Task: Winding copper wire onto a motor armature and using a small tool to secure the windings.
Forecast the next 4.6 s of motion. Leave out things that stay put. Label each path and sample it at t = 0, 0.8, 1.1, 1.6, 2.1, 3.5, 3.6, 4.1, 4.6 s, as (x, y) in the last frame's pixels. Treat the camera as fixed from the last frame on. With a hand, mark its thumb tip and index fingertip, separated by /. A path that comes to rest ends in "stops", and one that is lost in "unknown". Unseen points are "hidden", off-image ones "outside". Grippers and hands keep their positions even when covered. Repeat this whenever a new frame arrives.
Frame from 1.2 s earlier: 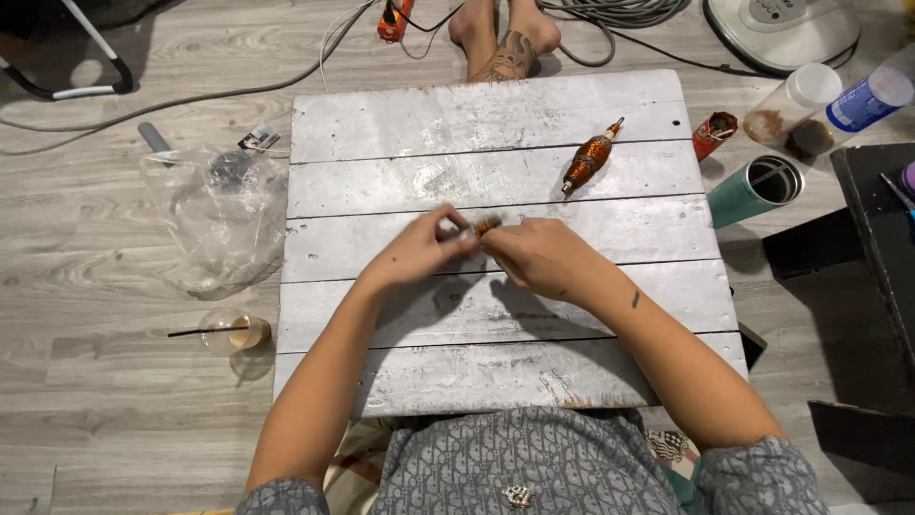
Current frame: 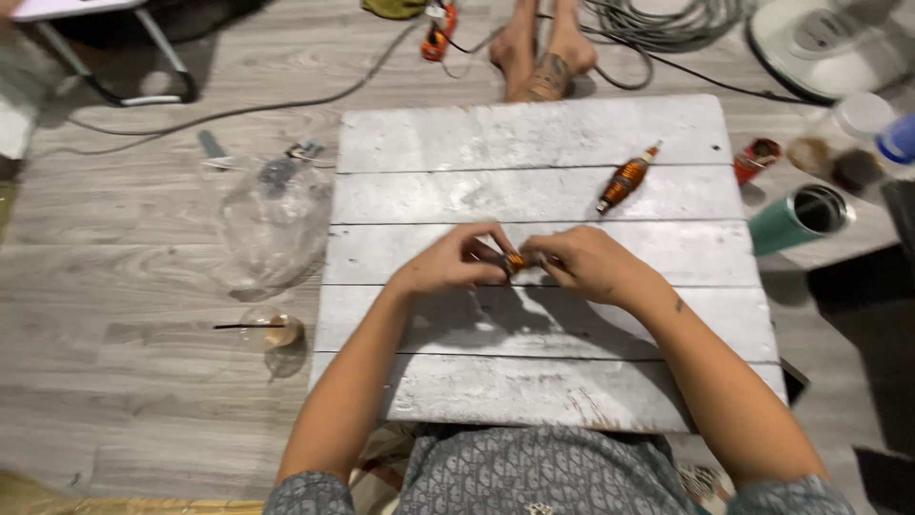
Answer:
small copper-wound motor armature: (512, 263) (513, 261) (509, 267) (512, 296) (514, 295) (509, 250) (503, 242) (509, 241) (511, 267)
left hand: (503, 273)/(508, 254) (506, 270)/(506, 245) (503, 272)/(500, 257) (505, 297)/(505, 284) (502, 295)/(503, 280) (502, 262)/(500, 250) (500, 249)/(499, 236) (505, 256)/(496, 238) (514, 281)/(509, 267)
right hand: (541, 257)/(530, 253) (547, 247)/(539, 252) (535, 261)/(521, 264) (537, 260)/(521, 261) (538, 256)/(526, 255) (521, 277)/(518, 273) (524, 267)/(523, 269) (525, 262)/(526, 267) (530, 258)/(523, 260)

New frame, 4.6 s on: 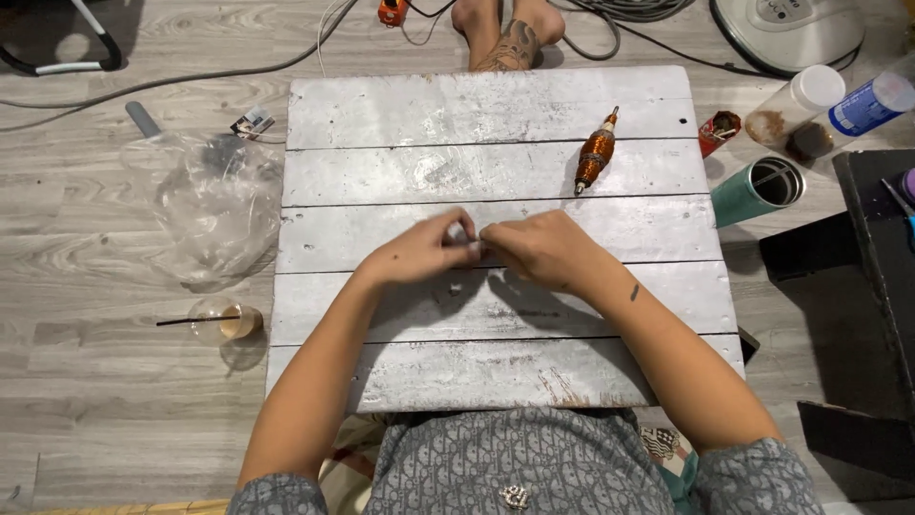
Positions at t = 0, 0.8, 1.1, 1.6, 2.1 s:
small copper-wound motor armature: (478, 248) (461, 219) (472, 282) (480, 269) (479, 230)
left hand: (480, 262)/(475, 247) (462, 227)/(457, 212) (466, 283)/(464, 270) (468, 268)/(469, 257) (472, 244)/(469, 225)

